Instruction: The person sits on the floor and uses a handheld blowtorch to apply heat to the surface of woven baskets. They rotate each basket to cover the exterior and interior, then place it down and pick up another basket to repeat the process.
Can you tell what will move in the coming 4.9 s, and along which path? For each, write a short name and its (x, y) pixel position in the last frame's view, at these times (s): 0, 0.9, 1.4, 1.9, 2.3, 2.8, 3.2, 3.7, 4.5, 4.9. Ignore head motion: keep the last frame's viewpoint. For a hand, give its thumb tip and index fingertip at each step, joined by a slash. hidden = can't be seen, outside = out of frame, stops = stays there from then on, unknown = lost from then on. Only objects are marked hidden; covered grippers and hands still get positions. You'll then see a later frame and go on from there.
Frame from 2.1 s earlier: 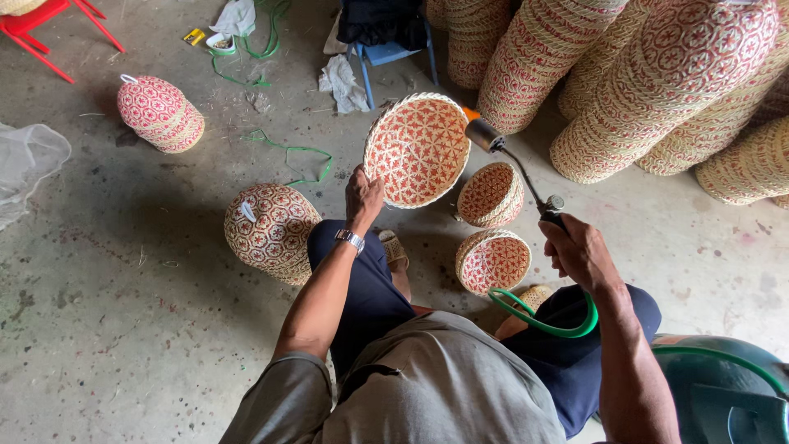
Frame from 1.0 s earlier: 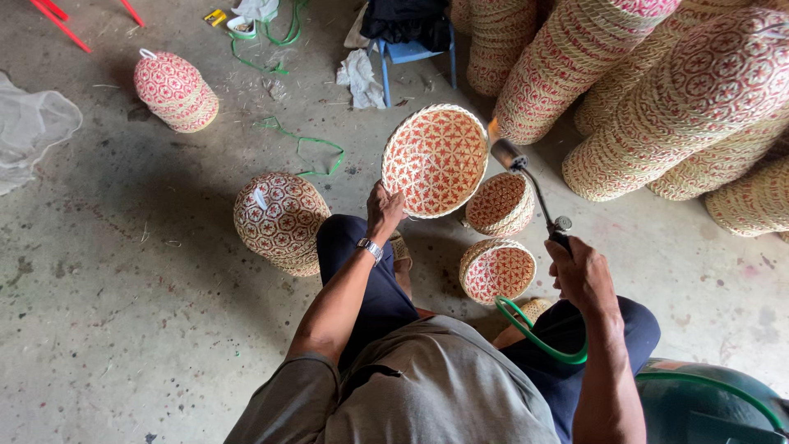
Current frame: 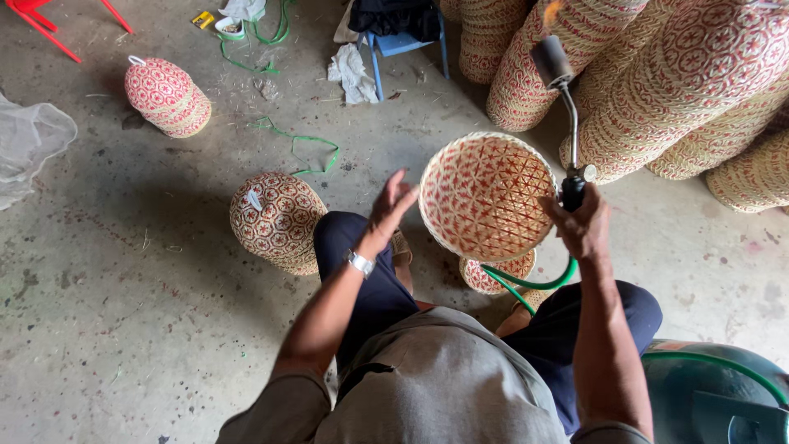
gas blowtorch with green hose: (573, 146) (477, 207) (455, 214) (491, 192) (495, 198) (511, 189) (468, 188) (535, 201) (533, 205) (529, 205)
red-patterned woven basket: (488, 197) (447, 184) (411, 148) (382, 120) (391, 123) (408, 140) (435, 151) (400, 129) (394, 139) (401, 134)
left hand: (419, 193)/(406, 171) (405, 212)/(407, 200) (384, 196)/(369, 180) (373, 180)/(352, 167) (372, 181)/(349, 165) (376, 183)/(360, 166) (392, 186)/(387, 171) (347, 141)/(347, 138) (348, 108)/(344, 95) (379, 97)/(384, 80)
right hand: (542, 199)/(563, 202) (502, 239)/(512, 239) (482, 243)/(493, 241) (498, 243)/(508, 244) (511, 236)/(524, 241) (524, 227)/(532, 238) (488, 226)/(495, 231) (548, 245)/(550, 266) stops

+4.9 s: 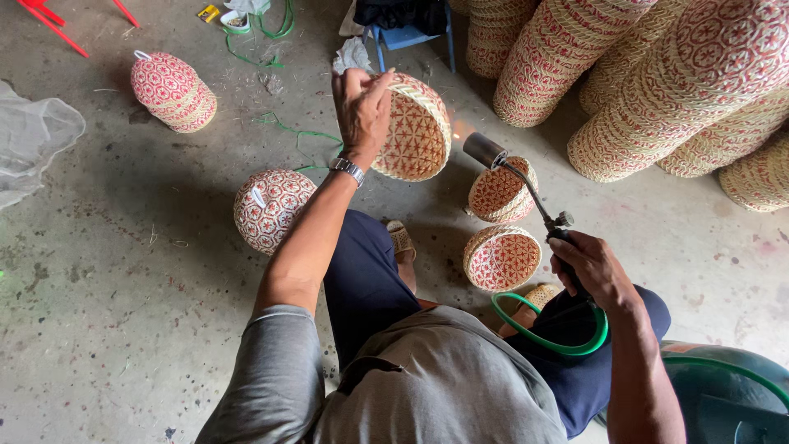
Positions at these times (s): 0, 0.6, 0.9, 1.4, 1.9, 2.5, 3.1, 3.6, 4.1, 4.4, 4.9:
gas blowtorch with green hose: (536, 200) (526, 196) (516, 194) (539, 185) (535, 185) (537, 175) (513, 143) (506, 93) (474, 165) (494, 175) (489, 174)
red-patterned woven basket: (407, 127) (422, 157) (412, 141) (406, 154) (382, 132) (381, 143) (398, 135) (369, 108) (345, 98) (346, 90) (329, 97)
left hand: (385, 89)/(390, 71) (411, 123)/(417, 99) (408, 144)/(397, 112) (367, 138)/(370, 143) (314, 136)/(326, 125) (315, 129)/(325, 128) (341, 154)/(353, 141) (317, 136)/(325, 128) (300, 142)/(309, 127) (285, 128)/(301, 110) (279, 114)/(293, 109)
right hand: (553, 241)/(554, 263) (548, 238)/(549, 261) (537, 236)/(542, 258) (555, 220)/(562, 245) (563, 229)/(566, 251) (568, 212)/(573, 235) (514, 190)/(517, 200) (505, 182)/(508, 190) (514, 217)/(519, 234) (515, 224)/(517, 241) (528, 213)/(533, 234)

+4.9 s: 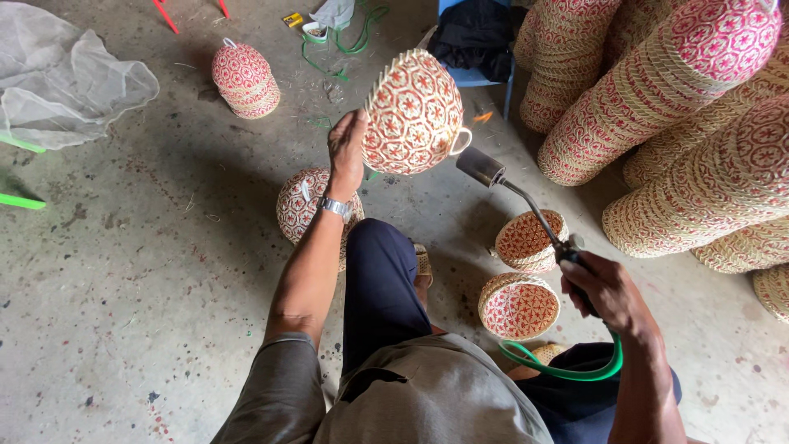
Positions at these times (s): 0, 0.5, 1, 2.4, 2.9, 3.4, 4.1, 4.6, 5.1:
gas blowtorch with green hose: (539, 216) (547, 229) (566, 216) (588, 215) (565, 222) (592, 236) (613, 240) (606, 229) (603, 224)
red-patterned woven basket: (412, 112) (435, 137) (431, 146) (317, 199) (317, 195) (325, 194) stops
left hand: (360, 116)/(372, 116) (384, 136)/(393, 135) (369, 139)/(380, 137) (308, 206)/(273, 207) (339, 195)/(296, 169) (345, 112)/(378, 101) (388, 118)/(411, 107) (416, 137)/(439, 130) (483, 241)/(475, 250)
right hand: (569, 260)/(569, 282) (563, 266)/(567, 287) (584, 256)/(585, 279) (587, 269)/(583, 284) (567, 275)/(565, 286) (583, 289)/(580, 300) (607, 286)/(603, 301) (606, 271)/(603, 281) (601, 265)/(602, 270)

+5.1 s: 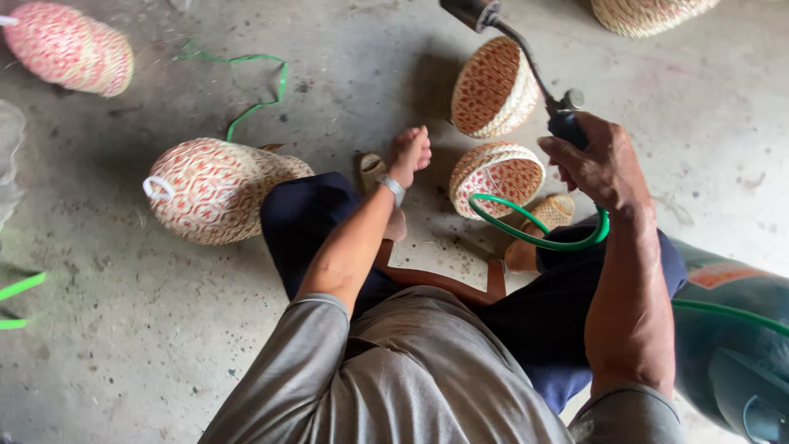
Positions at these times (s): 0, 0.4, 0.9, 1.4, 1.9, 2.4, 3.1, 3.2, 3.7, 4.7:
gas blowtorch with green hose: (536, 74) (529, 80) (539, 91) (516, 92) (492, 87) (462, 109) (536, 122) (535, 134) (492, 171) (482, 166)
red-patterned woven basket: (499, 183) (494, 177) (438, 180) (405, 177) (405, 195) (416, 198) (420, 158) (383, 140) (288, 151) (267, 109)
orange-patterned woven basket: (488, 154) (492, 154) (439, 171) (412, 165) (406, 180) (448, 178) (477, 203) stops
left hand: (425, 124)/(421, 138) (466, 176)/(461, 145) (400, 183)/(393, 161) (356, 183)/(331, 149) (460, 263)/(443, 216) (436, 166)/(446, 141) (396, 148)/(402, 146) (361, 130)/(367, 129) (206, 99)/(222, 120) (197, 107)/(213, 76)
right hand: (544, 142)/(552, 142) (538, 142)/(550, 144) (547, 160)/(560, 157) (497, 168)/(524, 163) (471, 168)/(509, 156) (446, 177)/(490, 169) (525, 172)/(544, 184) (535, 190)/(546, 201) (536, 215)/(551, 224) (516, 224)/(536, 235)

